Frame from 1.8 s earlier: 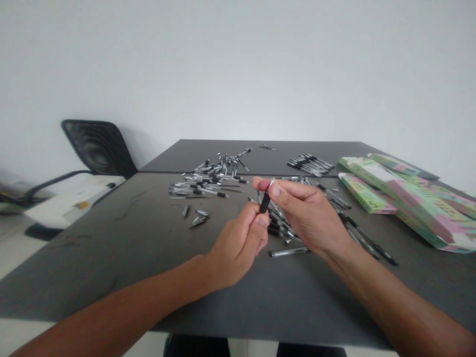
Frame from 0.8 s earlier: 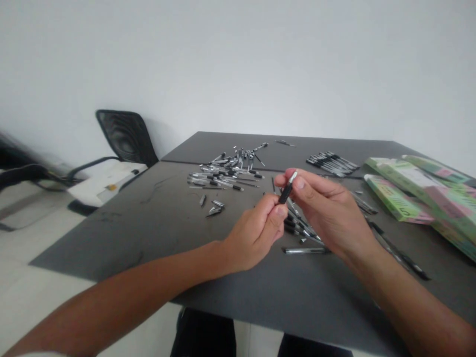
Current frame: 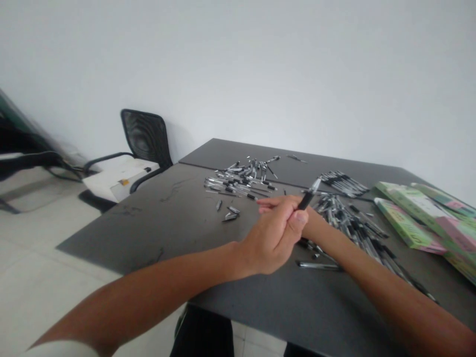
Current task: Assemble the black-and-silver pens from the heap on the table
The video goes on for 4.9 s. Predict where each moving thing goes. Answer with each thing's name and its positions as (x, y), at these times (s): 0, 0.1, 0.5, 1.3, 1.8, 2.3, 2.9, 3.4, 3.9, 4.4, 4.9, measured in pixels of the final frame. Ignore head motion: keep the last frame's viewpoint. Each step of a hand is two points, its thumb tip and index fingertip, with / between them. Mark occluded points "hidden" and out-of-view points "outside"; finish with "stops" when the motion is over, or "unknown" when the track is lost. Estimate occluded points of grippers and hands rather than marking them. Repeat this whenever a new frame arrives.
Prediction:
black-grip pen: (306, 200) (304, 198) (309, 201) (317, 228) (316, 236) (317, 238) (316, 238) (319, 234) (318, 229) (370, 182) (331, 186)
clear pen cap with black clip: (233, 210) (233, 210) (232, 209) (351, 201) (350, 225) (346, 229) (340, 235) (338, 230) (336, 219) (386, 158) hidden
left hand: (305, 213)/(301, 225) (304, 213)/(299, 227) (310, 220)/(304, 225) (316, 235)/(313, 246) (316, 243)/(318, 250) (314, 244)/(318, 251) (314, 245)/(311, 254) (311, 241)/(314, 247) (312, 236)/(310, 248) (302, 223)/(309, 222) (307, 236)/(314, 231)
right hand: (262, 210)/(262, 206) (243, 206)/(244, 204) (233, 211)/(232, 213) (355, 204)/(342, 203) (357, 226)/(345, 219) (354, 232)/(342, 224) (344, 237)/(332, 232) (342, 226)/(327, 228) (326, 236)/(311, 210) (371, 169)/(348, 178) (324, 186)/(327, 184)

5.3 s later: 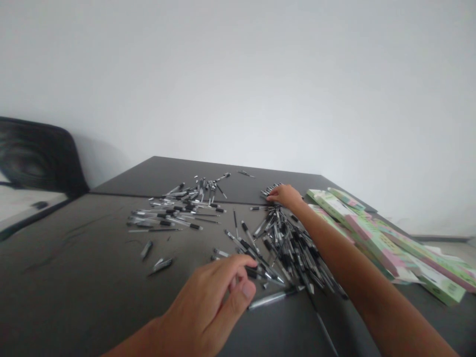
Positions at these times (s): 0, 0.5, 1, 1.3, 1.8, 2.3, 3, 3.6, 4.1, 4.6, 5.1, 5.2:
black-grip pen: (272, 199) (281, 201) (282, 201) (283, 202) hidden hidden hidden hidden hidden hidden hidden hidden
clear pen barrel with black grip: (187, 224) (187, 224) (187, 224) (187, 224) (187, 224) (187, 224) (187, 223) (179, 204) (172, 194) (170, 189) (185, 200) (198, 209)
thin ink refill: (206, 221) (206, 221) (206, 221) (206, 221) (206, 221) (206, 221) (206, 221) (206, 221) (206, 221) (204, 218) (237, 194) (246, 199)
left hand: (250, 285)/(259, 270) (252, 289)/(260, 276) (256, 292)/(261, 282) (249, 277)/(251, 280) (193, 207)/(187, 213) (164, 226)/(165, 227) (188, 224)/(194, 222) (186, 207)/(190, 202) (178, 191)/(181, 186) (177, 189)/(180, 182) (193, 198)/(196, 190) (205, 208)/(208, 199)
right hand: (269, 199)/(271, 195) (278, 202)/(281, 198) (279, 201)/(282, 197) (287, 190)/(288, 187) (276, 204)/(276, 201) (274, 222)/(271, 216) (268, 229)/(264, 226) (262, 235)/(261, 234) (209, 223)/(209, 223) (209, 221)/(210, 221) (241, 211)/(244, 211) (253, 213)/(253, 201)

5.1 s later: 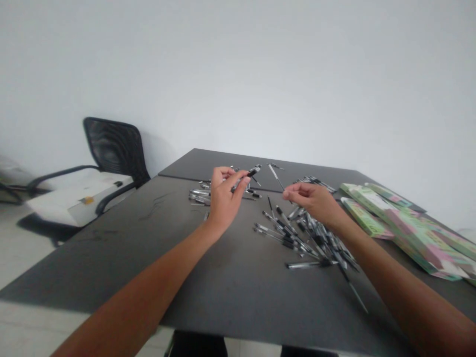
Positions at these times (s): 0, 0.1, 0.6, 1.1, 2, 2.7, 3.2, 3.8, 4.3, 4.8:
clear pen barrel with black grip: (245, 178) (255, 185) (282, 212) (285, 223) (289, 222) (235, 167) (215, 161) stops
thin ink refill: (278, 179) (287, 183) (319, 188) (332, 213) (304, 216) (236, 154) (218, 149) stops
left hand: (248, 179)/(248, 173) (258, 186)/(259, 180) (278, 212)/(282, 207) (285, 224)/(287, 221) (287, 224)/(288, 221) (232, 169)/(231, 165) (215, 163)/(214, 161) (219, 166)/(218, 163) stops
right hand: (282, 193)/(283, 195) (295, 195)/(291, 186) (329, 191)/(319, 183) (376, 189)/(346, 201) (324, 216)/(309, 207) (316, 202)/(317, 206) (304, 212)/(307, 213) (305, 212)/(305, 213) (305, 213)/(304, 213) (305, 212)/(303, 209)

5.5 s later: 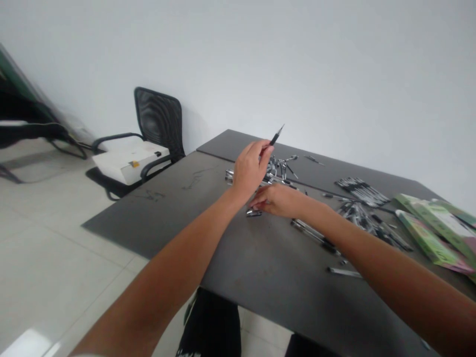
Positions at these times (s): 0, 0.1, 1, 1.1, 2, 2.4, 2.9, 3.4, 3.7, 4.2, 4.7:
clear pen barrel with black grip: (271, 144) (272, 142) (266, 139) (267, 139) (366, 216) (364, 223) (365, 224) (363, 223) (361, 223) (365, 221) (358, 229)
thin ink refill: (280, 131) (280, 130) (274, 127) (274, 127) (386, 210) hidden hidden hidden hidden hidden hidden
silver cone pen tip: hidden hidden hidden (246, 208) (401, 204) (412, 214) (405, 214) (397, 218) (386, 220) (389, 209) (380, 211)
left hand: (272, 149)/(273, 146) (272, 148)/(273, 145) (267, 145)/(269, 143) (268, 145)/(269, 143) (357, 223)/(379, 223) (355, 230)/(364, 227) (357, 230)/(363, 227) (355, 230)/(361, 225) (354, 230)/(357, 225) (360, 231)/(357, 227) (364, 234)/(362, 232)
right hand: (258, 206)/(248, 211) (257, 207)/(248, 211) (251, 210)/(248, 215) (250, 209)/(250, 212) (428, 198)/(394, 198) (432, 207)/(400, 206) (418, 209)/(397, 207) (401, 217)/(400, 216) (386, 215)/(378, 217) (384, 213)/(373, 208) (409, 213)/(372, 196)

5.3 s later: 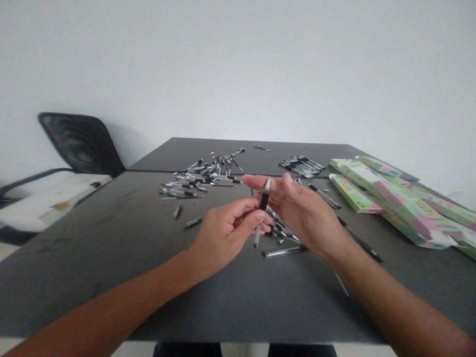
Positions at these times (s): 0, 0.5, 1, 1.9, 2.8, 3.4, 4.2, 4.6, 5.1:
clear pen barrel with black grip: (263, 208) (265, 211) (263, 213) (263, 212) (261, 206) (260, 209) (260, 208) (252, 196) (245, 194)
silver cone pen tip: (268, 184) (270, 188) (274, 188) (271, 191) (268, 181) (268, 183) (267, 187) (256, 174) (247, 170)
left hand: (265, 212)/(270, 210) (267, 213)/(272, 214) (269, 217)/(270, 213) (268, 217)/(270, 215) (266, 211)/(267, 208) (266, 214)/(265, 213) (264, 213)/(264, 213) (258, 200)/(257, 199) (254, 196)/(249, 194)
right hand: (285, 173)/(251, 178) (288, 179)/(263, 171) (262, 196)/(261, 196) (268, 191)/(263, 193) (271, 184)/(257, 185) (266, 189)/(262, 192) (265, 193)/(258, 191) (302, 170)/(295, 168) (301, 250)/(295, 246)

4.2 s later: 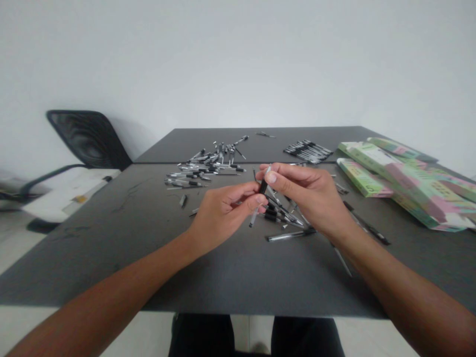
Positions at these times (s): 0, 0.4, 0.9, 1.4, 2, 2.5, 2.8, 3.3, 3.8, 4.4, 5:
clear pen barrel with black grip: (261, 193) (253, 182) (247, 180) (248, 184) (239, 180) (227, 176) (225, 175) (227, 174) (231, 176) (261, 202) (265, 202)
silver cone pen tip: (269, 172) (256, 159) (247, 156) (248, 161) (242, 159) (227, 158) (225, 156) (228, 155) (234, 159) (271, 190) (275, 189)
clear pen cap with black clip: hidden hidden hidden hidden hidden hidden hidden (332, 218) (327, 206) (286, 168) (286, 170)
left hand: (266, 198)/(267, 198) (259, 185)/(259, 185) (255, 182)/(250, 180) (256, 185)/(252, 186) (241, 183)/(245, 184) (235, 182)/(233, 184) (235, 179)/(231, 183) (235, 181)/(233, 184) (241, 182)/(235, 188) (261, 205)/(267, 217) (263, 206)/(274, 217)
right hand: (265, 177)/(259, 176) (305, 152)/(298, 152) (304, 234)/(298, 230) (303, 238)/(296, 234) (322, 195)/(320, 193) (344, 217)/(336, 212) (345, 227)/(336, 223) (338, 232)/(329, 221) (332, 215)/(322, 207) (287, 169)/(274, 154) (286, 170)/(276, 154)

